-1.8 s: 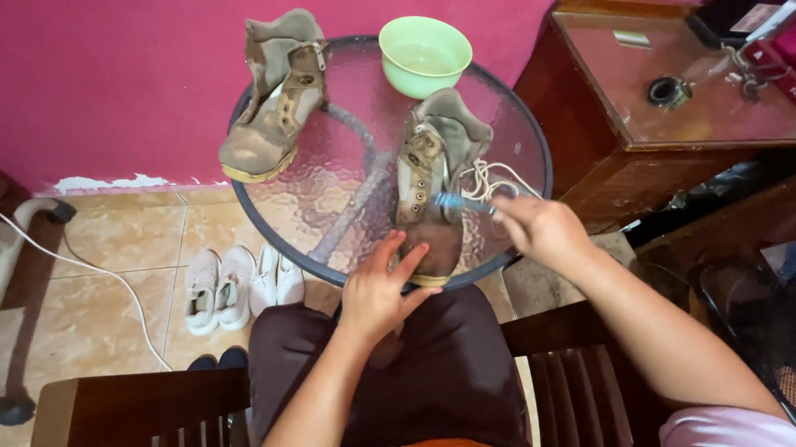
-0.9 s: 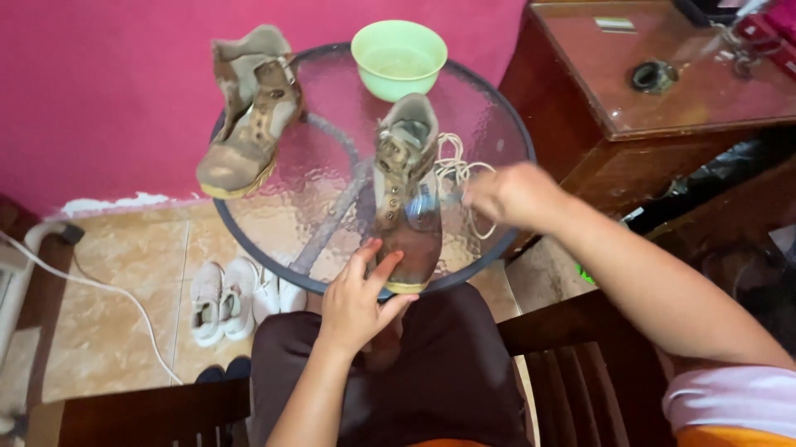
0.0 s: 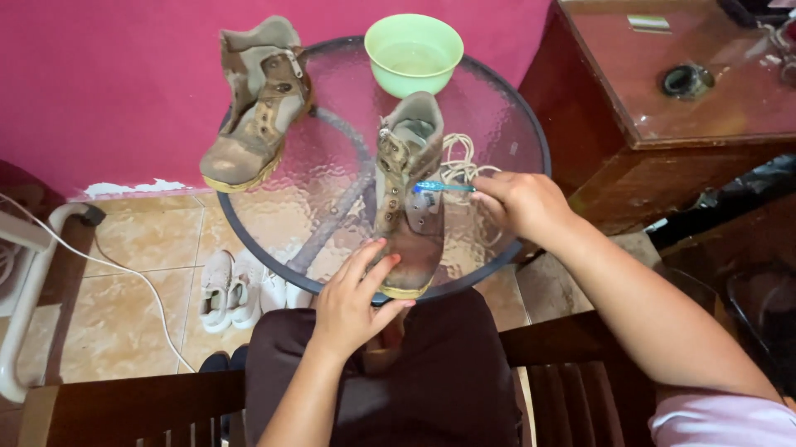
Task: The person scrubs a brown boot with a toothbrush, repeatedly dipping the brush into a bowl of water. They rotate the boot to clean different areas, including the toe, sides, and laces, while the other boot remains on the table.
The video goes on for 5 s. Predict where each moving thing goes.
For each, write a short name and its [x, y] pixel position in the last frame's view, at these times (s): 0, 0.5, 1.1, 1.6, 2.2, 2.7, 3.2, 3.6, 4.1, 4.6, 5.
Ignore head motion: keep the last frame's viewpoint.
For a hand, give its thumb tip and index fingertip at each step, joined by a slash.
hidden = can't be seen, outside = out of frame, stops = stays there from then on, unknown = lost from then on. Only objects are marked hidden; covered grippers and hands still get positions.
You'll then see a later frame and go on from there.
brown boot: [409, 196] [409, 194] [410, 197] [412, 198] [411, 197] [413, 198] [397, 200] [408, 209] [422, 214] [431, 217] [428, 236]
blue toothbrush: [451, 187] [456, 213] [466, 195] [471, 203] [522, 119] [481, 69] [429, 59] [444, 35] [450, 186] [434, 220] [447, 201]
left hand: [413, 300]/[399, 258] [406, 298]/[393, 256] [405, 305]/[393, 259] [407, 304]/[390, 259] [386, 283]/[387, 247] [408, 152]/[416, 113] [395, 153]/[407, 121] [405, 174]/[411, 122] [417, 162]/[417, 127] [428, 153]/[412, 144] [410, 173]/[400, 163]
right hand: [479, 202]/[469, 190] [477, 216]/[469, 211] [486, 204]/[478, 198] [488, 213]/[475, 203] [533, 140]/[529, 127] [508, 96]/[502, 85] [451, 42]/[441, 53] [470, 49]/[474, 65] [484, 205]/[481, 186] [469, 231]/[465, 216] [488, 222]/[481, 200]

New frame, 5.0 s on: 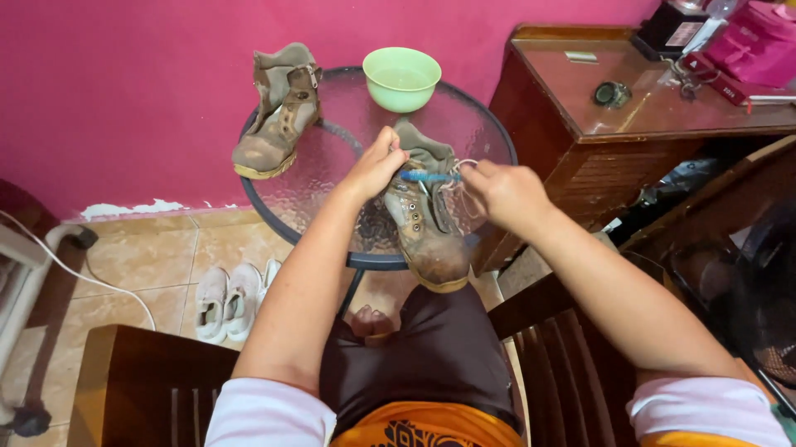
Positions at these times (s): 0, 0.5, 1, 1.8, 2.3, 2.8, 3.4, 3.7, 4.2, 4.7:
brown boot: [424, 207] [424, 206] [427, 207] [427, 211] [418, 196] [415, 193] [410, 191] [415, 203] [409, 212] [405, 205]
blue toothbrush: [438, 178] [438, 232] [470, 189] [454, 118] [425, 113] [426, 69] [422, 66] [454, 75] [428, 170] [404, 181]
left hand: [409, 154]/[399, 149] [414, 157]/[403, 147] [401, 153]/[410, 145] [407, 167]/[406, 164] [416, 158]/[400, 151] [409, 167]/[391, 167] [394, 152]/[384, 160] [433, 163]/[413, 158] [385, 185]/[388, 173] [363, 161]/[372, 164]
right hand: [471, 192]/[465, 175] [463, 233]/[460, 225] [496, 199]/[498, 197] [452, 156]/[452, 150] [431, 143]/[429, 151] [443, 73]/[442, 75] [438, 69]/[438, 75] [469, 98]/[459, 102] [446, 189]/[435, 186] [430, 200]/[425, 188]

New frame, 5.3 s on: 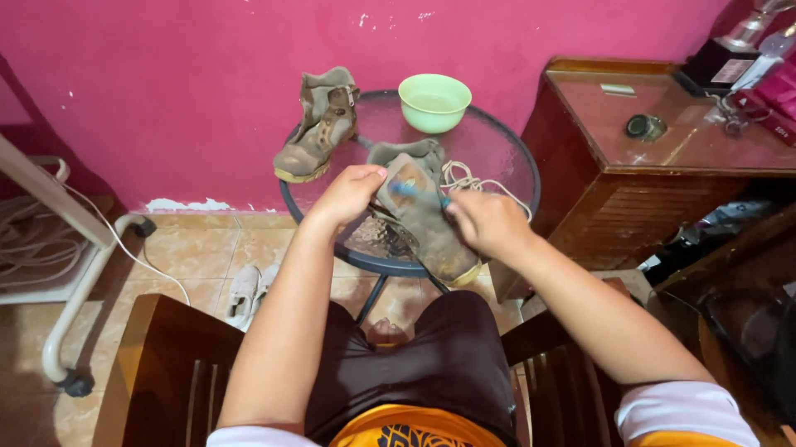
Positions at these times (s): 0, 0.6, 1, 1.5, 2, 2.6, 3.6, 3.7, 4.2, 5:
blue toothbrush: [427, 196] [420, 183] [420, 179] [408, 191] [418, 177] [427, 173] [436, 177] [431, 198] [426, 214] [433, 192]
left hand: [384, 176]/[393, 179] [387, 173]/[398, 175] [383, 175]/[395, 174] [396, 205]/[397, 178] [392, 205]/[395, 183] [393, 202]/[395, 176] [392, 173]/[399, 177] [392, 173]/[399, 175] [381, 175]/[390, 180] [410, 179]/[413, 165]
right hand: [452, 211]/[449, 197] [444, 209]/[429, 192] [448, 205]/[432, 187] [444, 215]/[425, 195] [450, 205]/[432, 189] [450, 197]/[437, 178] [474, 195]/[452, 176] [467, 210]/[443, 193] [463, 223]/[437, 209] [471, 194]/[456, 187]

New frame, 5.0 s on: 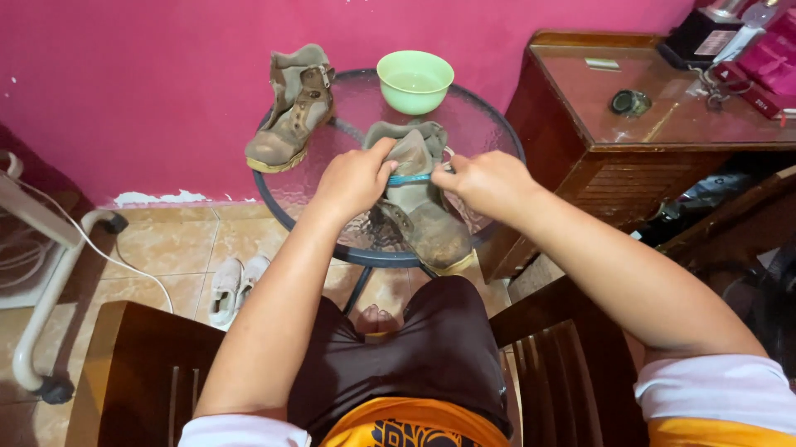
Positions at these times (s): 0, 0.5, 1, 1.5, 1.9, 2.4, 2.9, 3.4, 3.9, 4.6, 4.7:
brown boot: [418, 199] [421, 195] [421, 194] [423, 193] [421, 192] [420, 192] [425, 191] [428, 191] [424, 187] stops
blue toothbrush: [418, 179] [429, 210] [431, 182] [444, 195] [445, 201] [445, 198] [455, 204] [451, 202] [436, 183] [462, 182] [454, 193]
left hand: [393, 166]/[396, 150] [390, 165]/[390, 151] [387, 169]/[382, 156] [409, 178]/[392, 167] [404, 168]/[396, 138] [404, 170]/[391, 155] [406, 163]/[390, 152] [409, 165]/[392, 148] [401, 165]/[384, 152] [407, 167]/[390, 151] [409, 167]/[391, 151]
right hand: [457, 180]/[441, 173] [465, 202]/[455, 209] [477, 186]/[457, 180] [488, 207]/[473, 196] [486, 207]/[476, 202] [481, 222]/[475, 212] [490, 261]/[475, 216] [489, 215]/[470, 211] [476, 206]/[452, 189] [495, 208]/[482, 194] [485, 215]/[467, 205]

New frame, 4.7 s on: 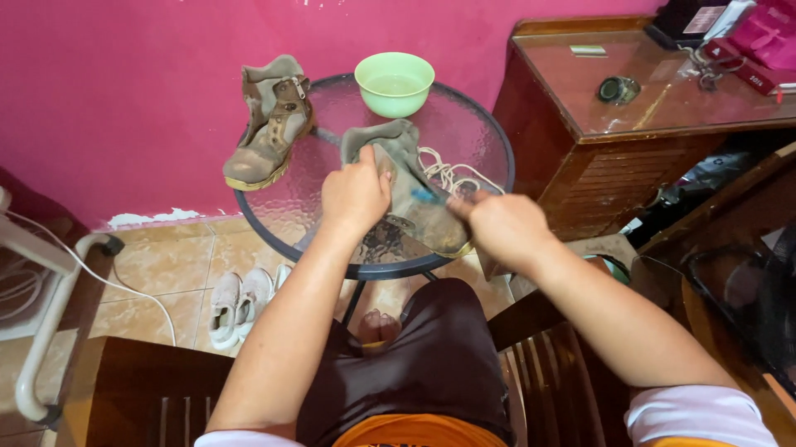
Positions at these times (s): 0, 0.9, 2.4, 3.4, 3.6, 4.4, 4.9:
blue toothbrush: [438, 200] [437, 188] [444, 188] [398, 191] [401, 186] [396, 195] [400, 202]
left hand: [389, 176]/[370, 161] [393, 175]/[374, 159] [387, 171]/[372, 146] [384, 193]/[380, 154] [386, 200]/[373, 158] [383, 205]/[372, 159] [369, 176]/[374, 156]
right hand: [470, 221]/[452, 211] [470, 213]/[447, 196] [477, 202]/[462, 194] [444, 215]/[418, 198] [445, 212]/[419, 195] [446, 211]/[418, 199] [449, 217]/[417, 205]

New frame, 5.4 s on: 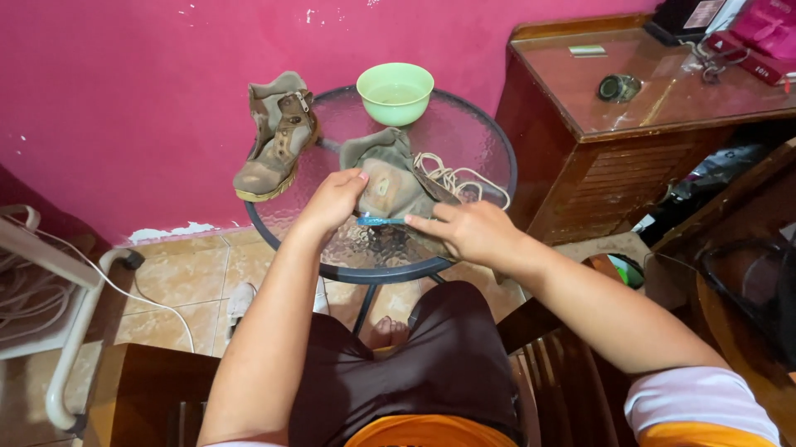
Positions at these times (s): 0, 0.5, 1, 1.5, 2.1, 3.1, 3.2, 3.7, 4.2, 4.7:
brown boot: [402, 194] [401, 195] [401, 196] [403, 196] [408, 194] [409, 194] [411, 192] [413, 194] [421, 195] [421, 191]
blue toothbrush: [391, 221] [406, 211] [404, 217] [405, 173] [417, 164] [417, 207] [415, 204] [423, 192] [440, 176] [459, 204]
left hand: [370, 175]/[380, 176] [366, 176]/[376, 173] [365, 175]/[375, 172] [369, 173]/[372, 156] [373, 169]/[378, 154] [378, 171]/[388, 167] [382, 168]/[389, 162] [382, 171]/[376, 162] [395, 166]/[386, 159] [401, 164]/[389, 153]
right hand: [441, 230]/[407, 222] [453, 223]/[427, 214] [452, 226]/[419, 217] [447, 199]/[424, 183] [458, 194]/[434, 175] [467, 210]/[440, 206] [464, 208]/[438, 203] [473, 202]/[442, 189] [470, 199]/[460, 187] [490, 228]/[482, 220]

